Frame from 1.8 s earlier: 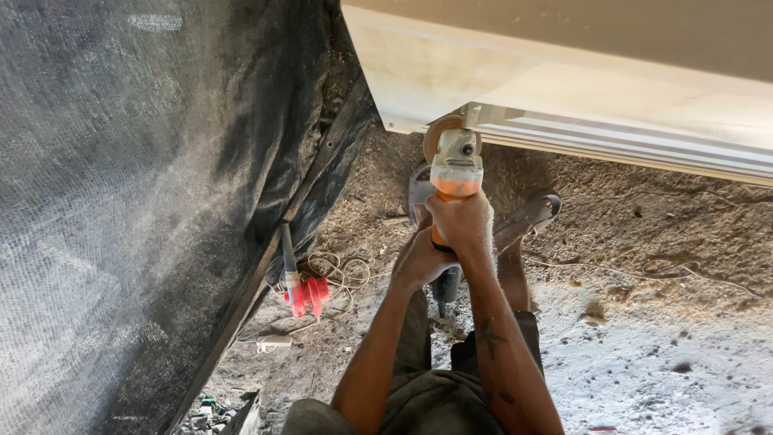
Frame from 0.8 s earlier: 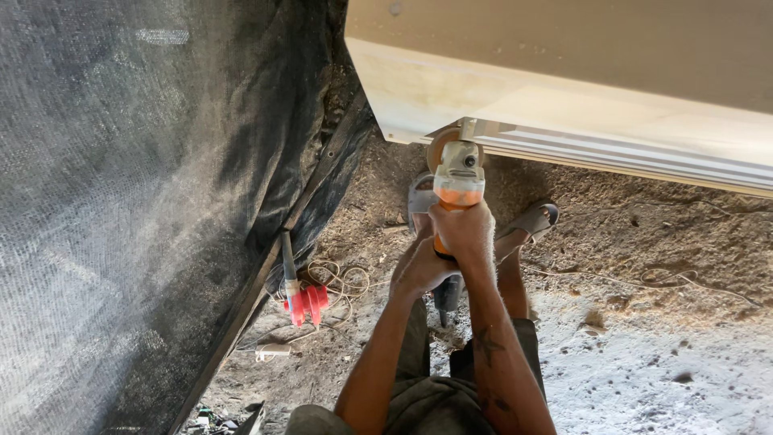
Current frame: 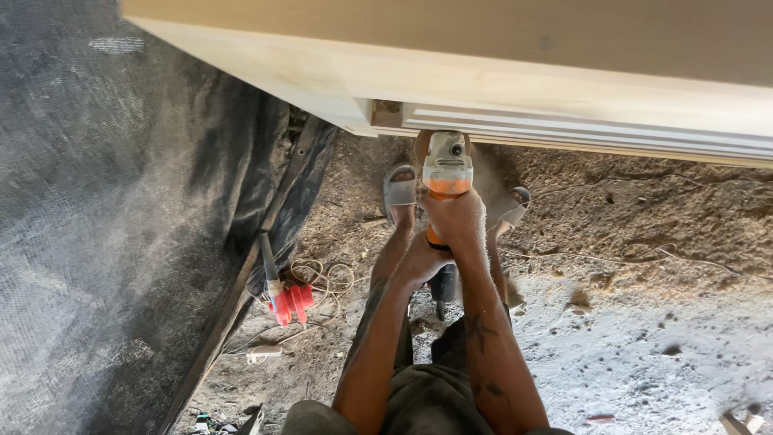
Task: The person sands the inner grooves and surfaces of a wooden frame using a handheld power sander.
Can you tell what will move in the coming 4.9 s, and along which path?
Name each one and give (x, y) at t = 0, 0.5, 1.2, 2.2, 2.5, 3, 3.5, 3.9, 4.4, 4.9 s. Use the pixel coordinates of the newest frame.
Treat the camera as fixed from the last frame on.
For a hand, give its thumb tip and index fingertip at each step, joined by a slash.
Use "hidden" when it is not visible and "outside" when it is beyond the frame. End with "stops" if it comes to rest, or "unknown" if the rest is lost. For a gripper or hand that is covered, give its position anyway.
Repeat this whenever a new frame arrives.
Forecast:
orange and grey handheld power sander: (448, 188) (482, 195) (483, 190) (477, 191) (525, 201) (646, 220) (617, 222) (534, 211) (629, 227) (703, 255)
left hand: (464, 256)/(460, 236) (489, 265)/(485, 250) (493, 261)/(489, 245) (493, 260)/(487, 243) (540, 270)/(533, 254) (656, 294)/(645, 277) (615, 291)/(611, 274) (535, 275)/(530, 257) (623, 292)/(618, 279) (701, 319)/(690, 304)
right hand: (424, 197)/(444, 191) (460, 202)/(478, 195) (465, 200)/(478, 194) (465, 203)/(478, 197) (510, 214)/(525, 207) (630, 233)/(643, 232) (603, 232)/(608, 233) (535, 219)/(549, 219) (634, 242)/(639, 236) (695, 263)/(702, 262)

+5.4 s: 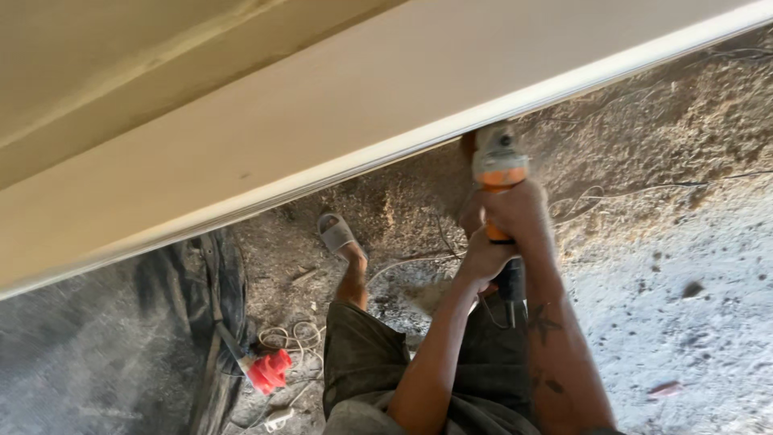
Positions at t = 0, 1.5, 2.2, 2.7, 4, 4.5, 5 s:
orange and grey handheld power sander: (501, 181) (461, 173) (517, 139) (541, 132) (514, 138) (513, 136) (460, 134)
left hand: (526, 247)/(519, 233) (485, 225)/(487, 219) (532, 197)/(530, 190) (553, 198)/(549, 192) (528, 198)/(517, 186) (526, 190)/(517, 179) (482, 196)/(477, 185)
right hand: (477, 194)/(496, 181) (461, 187)/(479, 185) (519, 152)/(533, 148) (539, 146)/(550, 142) (517, 154)/(528, 144) (508, 146)/(517, 141) (510, 151)/(513, 134)

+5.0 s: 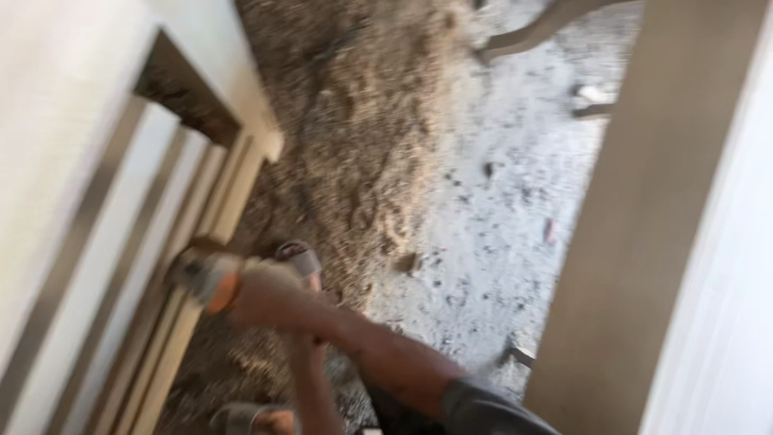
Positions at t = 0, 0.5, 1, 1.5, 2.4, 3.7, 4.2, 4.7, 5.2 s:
orange and grey handheld power sander: (221, 289) (226, 372) (202, 403) (196, 414) (175, 419) (172, 374) (168, 365) (174, 355) (189, 338)
left hand: (325, 281)/(318, 271) (304, 360)/(299, 348) (272, 406)/(262, 396) (266, 408)/(260, 399) (245, 408)/(236, 399) (236, 377)/(243, 367) (233, 370)/(244, 361) (239, 360)/(251, 354) (253, 344)/(263, 334)
right hand: (234, 296)/(240, 266) (220, 388)/(234, 359) outside/(196, 412) outside/(186, 424) outside/(166, 427) (153, 408)/(177, 374) (160, 388)/(178, 358) (166, 375)/(190, 349) (181, 353)/(205, 329)

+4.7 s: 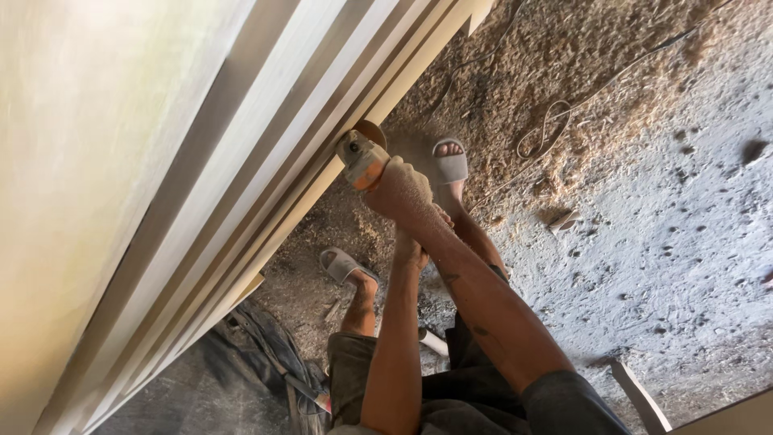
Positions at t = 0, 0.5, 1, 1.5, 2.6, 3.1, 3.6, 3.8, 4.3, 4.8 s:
orange and grey handheld power sander: (371, 174) (388, 162) (408, 149) (422, 136) (500, 198) (423, 230) (354, 276) (331, 290) (295, 286) (292, 284)
left hand: (426, 208)/(435, 206) (443, 197)/(452, 191) (470, 185)/(475, 179) (481, 175)/(481, 163) (343, 183)/(316, 171) (310, 233)/(282, 219) (304, 266)/(281, 260) (320, 287)/(313, 274) (336, 308)/(330, 289) (336, 307)/(328, 290)
right hand: (367, 191)/(391, 175) (386, 176)/(412, 160) (405, 169)/(430, 147) (426, 156)/(444, 139) (474, 215)/(492, 192) (406, 248)/(414, 228) (351, 298)/(360, 276) (331, 309)/(336, 288) (293, 309)/(296, 288) (287, 308)/(292, 289)

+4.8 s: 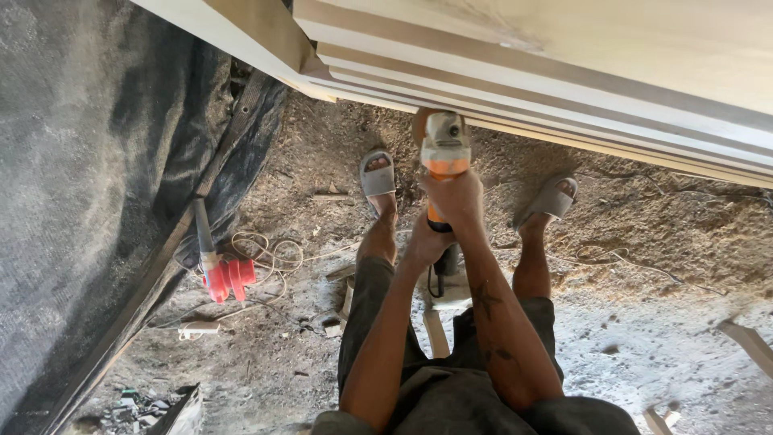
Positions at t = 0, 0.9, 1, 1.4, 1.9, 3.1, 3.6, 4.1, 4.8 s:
orange and grey handheld power sander: (446, 167) (468, 153) (457, 151) (464, 154) (466, 151) (459, 154) (511, 168) (569, 186) (437, 159)
left hand: (467, 233)/(458, 209) (481, 226)/(474, 206) (471, 221)/(464, 203) (475, 226)/(469, 212) (475, 224)/(471, 209) (471, 225)/(465, 213) (518, 237)/(507, 222) (575, 255)/(568, 237) (460, 226)/(451, 205)
right hand: (425, 178)/(441, 169) (445, 162)/(460, 159) (436, 161)/(449, 159) (440, 164)/(455, 162) (444, 162)/(457, 162) (437, 169)/(452, 167) (488, 179)/(504, 177) (546, 195)/(562, 195) (416, 173)/(429, 168)

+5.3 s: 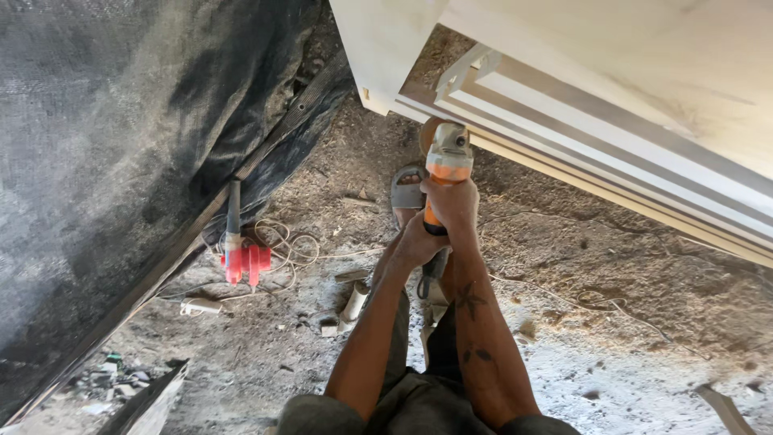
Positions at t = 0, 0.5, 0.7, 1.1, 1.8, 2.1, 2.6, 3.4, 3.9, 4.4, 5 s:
orange and grey handheld power sander: (447, 174) (446, 173) (445, 177) (435, 173) (460, 182) (458, 179) (462, 179) (438, 158) (488, 186) (454, 174) (518, 217)
left hand: (456, 242)/(449, 221) (444, 239)/(440, 224) (438, 240)/(435, 222) (423, 239)/(421, 224) (444, 249)/(443, 236) (446, 245)/(448, 229) (449, 245)/(448, 230) (430, 224)/(430, 209) (470, 248)/(468, 235) (441, 230)/(444, 215) (500, 266)/(497, 247)
right hand: (422, 180)/(439, 179) (423, 174)/(441, 179) (425, 174)/(440, 178) (418, 175)/(431, 180) (446, 179)/(457, 186) (444, 179)/(455, 183) (449, 180)/(461, 181) (422, 165)/(439, 169) (473, 191)/(485, 190) (451, 184)/(468, 187) (518, 226)/(526, 226)

